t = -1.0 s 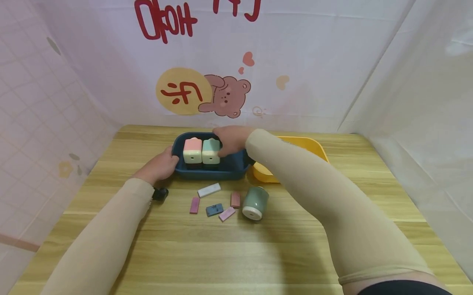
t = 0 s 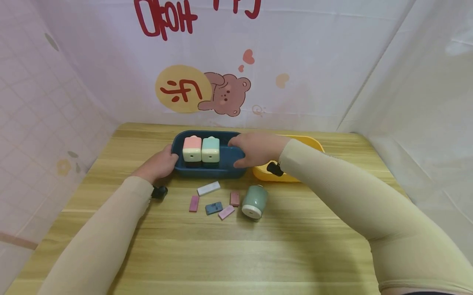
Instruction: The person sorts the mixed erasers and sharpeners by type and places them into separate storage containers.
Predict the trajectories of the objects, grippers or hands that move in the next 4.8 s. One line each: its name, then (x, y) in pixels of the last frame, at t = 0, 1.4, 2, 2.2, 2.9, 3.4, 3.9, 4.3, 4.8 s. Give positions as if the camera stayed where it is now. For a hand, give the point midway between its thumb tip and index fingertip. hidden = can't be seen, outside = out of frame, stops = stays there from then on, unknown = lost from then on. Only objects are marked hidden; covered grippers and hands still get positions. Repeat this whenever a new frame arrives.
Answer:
right hand: (232, 157) (246, 190) (247, 202) (248, 208) stops

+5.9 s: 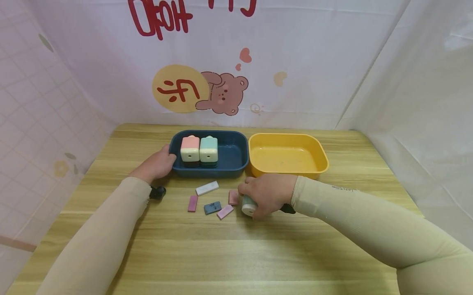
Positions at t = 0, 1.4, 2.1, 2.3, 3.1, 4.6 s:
gray-green cylindrical pencil sharpener: (251, 202) (251, 195) (250, 190) (250, 187) (248, 176) (240, 150)
right hand: (248, 210) (248, 200) (247, 194) (247, 193) (245, 181) (238, 153)

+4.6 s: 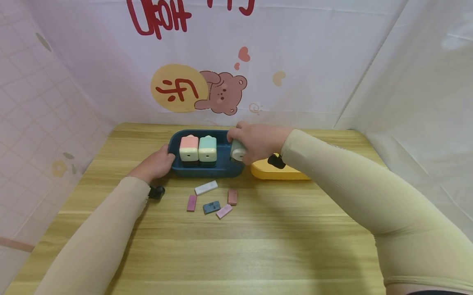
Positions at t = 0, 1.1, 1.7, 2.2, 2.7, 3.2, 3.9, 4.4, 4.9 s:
gray-green cylindrical pencil sharpener: (239, 149) (233, 144) (229, 144) (228, 145) (226, 147) stops
right hand: (237, 152) (229, 146) (225, 144) (224, 145) (223, 146) (223, 148) (223, 149) stops

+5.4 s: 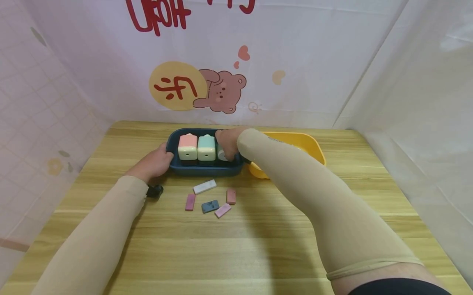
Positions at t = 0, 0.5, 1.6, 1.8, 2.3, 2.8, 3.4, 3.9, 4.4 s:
right hand: (224, 150) (224, 151) (231, 133) (241, 126) (272, 121) (303, 127) (318, 153) (320, 157) (319, 161)

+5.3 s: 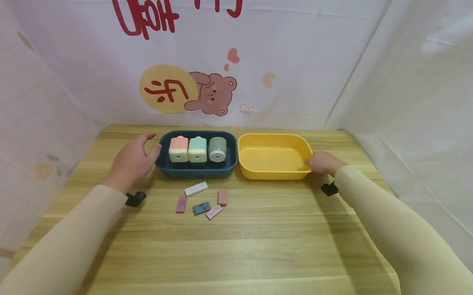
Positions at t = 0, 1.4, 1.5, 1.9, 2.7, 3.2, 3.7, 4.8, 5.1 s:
long white eraser: (196, 188) (196, 188) (196, 188) (197, 188) (197, 189) (198, 189) (201, 189) (218, 171) (224, 163)
left hand: (158, 140) (197, 192) (197, 192) (197, 194) (198, 194) (198, 192) (203, 191) (220, 175) (226, 166)

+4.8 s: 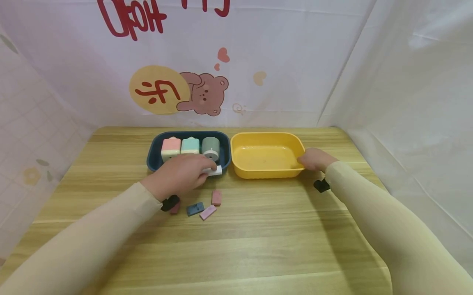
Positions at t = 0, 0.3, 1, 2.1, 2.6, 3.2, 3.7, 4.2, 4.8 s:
long white eraser: (211, 171) (217, 163) (226, 150) (256, 135) (268, 134) (274, 139) (273, 146) (273, 151) (272, 155)
left hand: (212, 175) (218, 166) (227, 152) (258, 137) (268, 135) (274, 138) (274, 144) (275, 148) (273, 152)

